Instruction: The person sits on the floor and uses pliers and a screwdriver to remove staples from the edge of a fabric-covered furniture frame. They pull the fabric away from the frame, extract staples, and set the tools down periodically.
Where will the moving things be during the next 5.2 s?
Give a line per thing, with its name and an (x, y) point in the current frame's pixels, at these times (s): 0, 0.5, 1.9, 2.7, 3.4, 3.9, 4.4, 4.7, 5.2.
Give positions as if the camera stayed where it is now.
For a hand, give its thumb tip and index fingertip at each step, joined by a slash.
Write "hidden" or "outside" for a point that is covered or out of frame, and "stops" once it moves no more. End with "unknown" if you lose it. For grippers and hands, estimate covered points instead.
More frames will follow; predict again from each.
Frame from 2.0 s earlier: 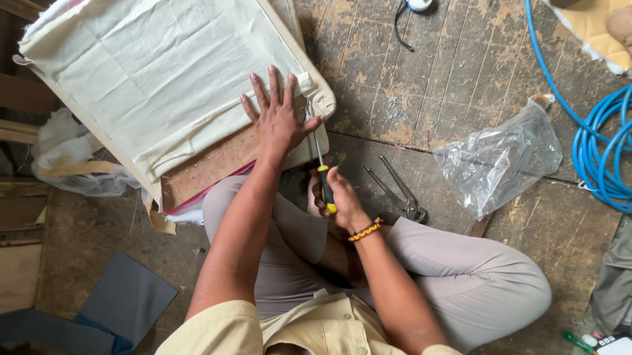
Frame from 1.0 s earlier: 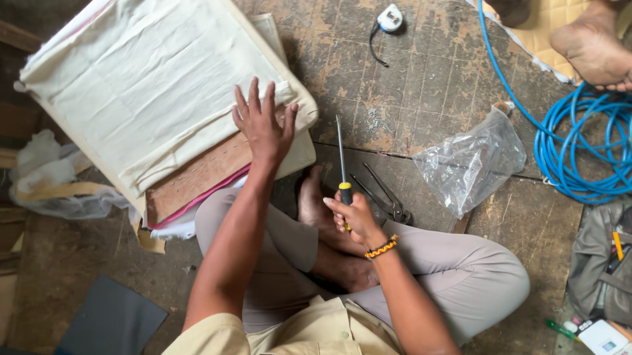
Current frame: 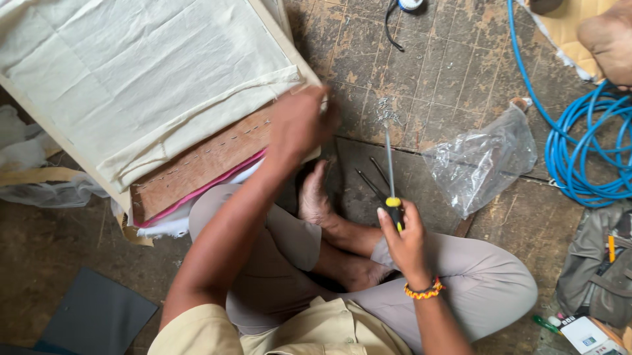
yellow and black screwdriver: (393, 195) (350, 165) (348, 159) (351, 163) (349, 159) (345, 154) (328, 166) (322, 168) (322, 164)
cream fabric-covered furniture frame: (143, 79) (151, 82) (157, 88) (159, 87) (162, 79) (147, 76) (148, 69) (142, 71) (183, 71)
left hand: (335, 109)/(328, 97) (314, 139)/(285, 66) (330, 129)/(288, 68) (331, 129)/(287, 68) (328, 131)/(287, 68) (324, 125)/(286, 66) (322, 123)/(286, 64) (321, 121)/(287, 66) (323, 117)/(288, 63)
right hand: (381, 211)/(389, 204) (355, 181)/(355, 158) (352, 176)/(348, 156) (358, 172)/(350, 159) (349, 168)/(353, 161) (344, 166)/(356, 150) (340, 168)/(327, 184) (334, 169)/(318, 181) (323, 162)/(318, 178)

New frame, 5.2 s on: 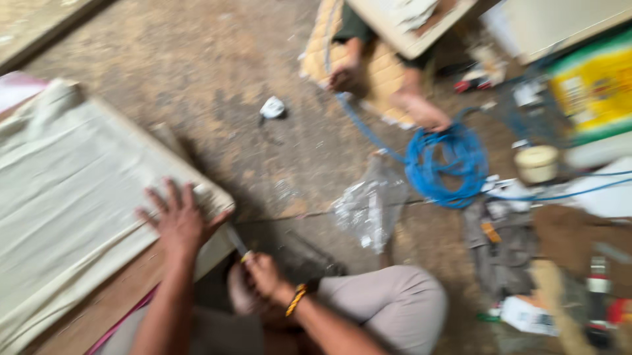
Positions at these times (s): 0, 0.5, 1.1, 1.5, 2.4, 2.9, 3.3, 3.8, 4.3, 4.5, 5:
yellow and black screwdriver: (245, 254) (243, 255) (266, 256) (294, 260) (331, 235) (376, 190) (281, 258) (287, 261) (294, 260) (295, 260) (298, 250)
cream fabric-covered furniture frame: (79, 217) (74, 221) (82, 207) (81, 207) (81, 207) (71, 210) (72, 210) (57, 221) (44, 231) (43, 232) (63, 223)
left hand: (232, 213)/(188, 180) (231, 211)/(186, 178) (245, 202)/(234, 203) (274, 201)/(266, 204) (258, 223)/(254, 218) (210, 203)/(200, 196) (215, 217)/(206, 204) (211, 217)/(205, 210) (210, 219)/(206, 207) (212, 224)/(208, 218) (198, 270)/(199, 262)
right hand: (245, 251)/(246, 268) (252, 247)/(244, 270) (275, 253)/(266, 272) (301, 263)/(294, 277) (327, 254)/(326, 248) (368, 196)/(368, 181) (287, 274)/(293, 259) (292, 275)/(295, 255) (300, 275)/(303, 258) (302, 274)/(305, 258) (304, 265)/(304, 246)

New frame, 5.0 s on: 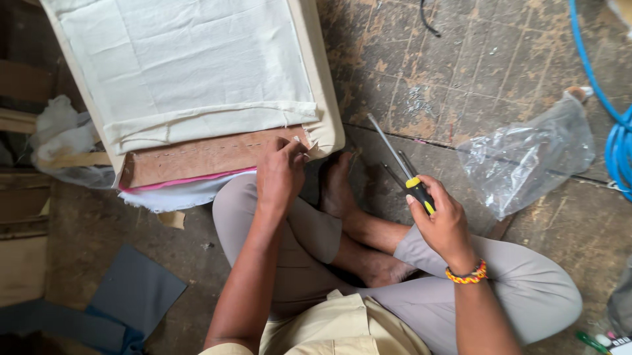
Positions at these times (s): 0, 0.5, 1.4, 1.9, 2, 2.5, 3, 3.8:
yellow and black screwdriver: (410, 178) (382, 190) (354, 148) (273, 122) (293, 131) (383, 195) (369, 193) (360, 194)
cream fabric-covered furniture frame: (197, 64) (202, 69) (196, 63) (182, 63) (180, 68) (191, 79) (196, 98) (207, 86)
left hand: (302, 157)/(305, 150) (299, 167)/(298, 161) (296, 172)/(301, 158) (303, 178)/(303, 168) (310, 179)/(307, 169) (312, 181)/(312, 178) (304, 189)/(304, 187) (156, 138)/(82, 149)
right hand: (410, 197)/(419, 177) (396, 208)/(391, 186) (370, 158)/(358, 138) (314, 143)/(294, 114) (327, 145)/(313, 118) (389, 212)/(395, 194) (381, 208)/(369, 186) (378, 216)/(364, 192)

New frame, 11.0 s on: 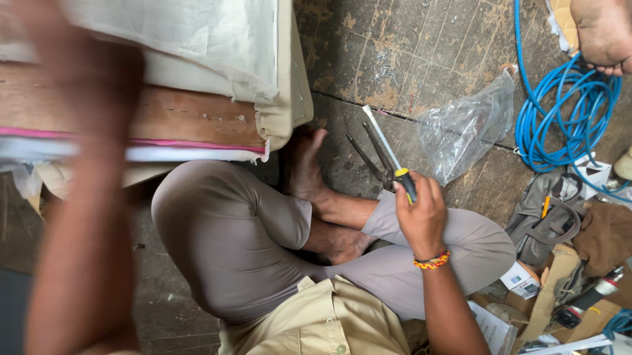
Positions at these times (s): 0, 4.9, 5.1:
yellow and black screwdriver: (398, 167) (320, 161) (318, 163)
cream fabric-covered furniture frame: (163, 59) hidden (123, 21)
right hand: (399, 185)/(410, 173) (329, 154)/(326, 180) (331, 158)/(325, 184)

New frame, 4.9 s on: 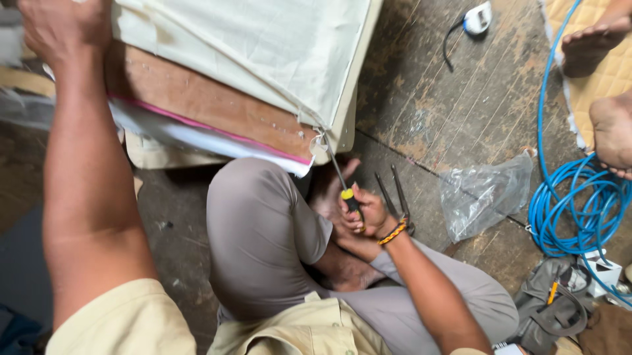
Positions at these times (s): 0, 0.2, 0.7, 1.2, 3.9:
yellow and black screwdriver: (346, 189) (343, 190) (404, 209) (419, 219) (345, 193)
cream fabric-covered furniture frame: hidden (216, 42) (205, 30) (205, 30) hidden
right hand: (355, 185)/(347, 208) (356, 188)/(345, 210) (417, 214)/(396, 224) (420, 232)/(407, 232) (341, 209)/(347, 186)

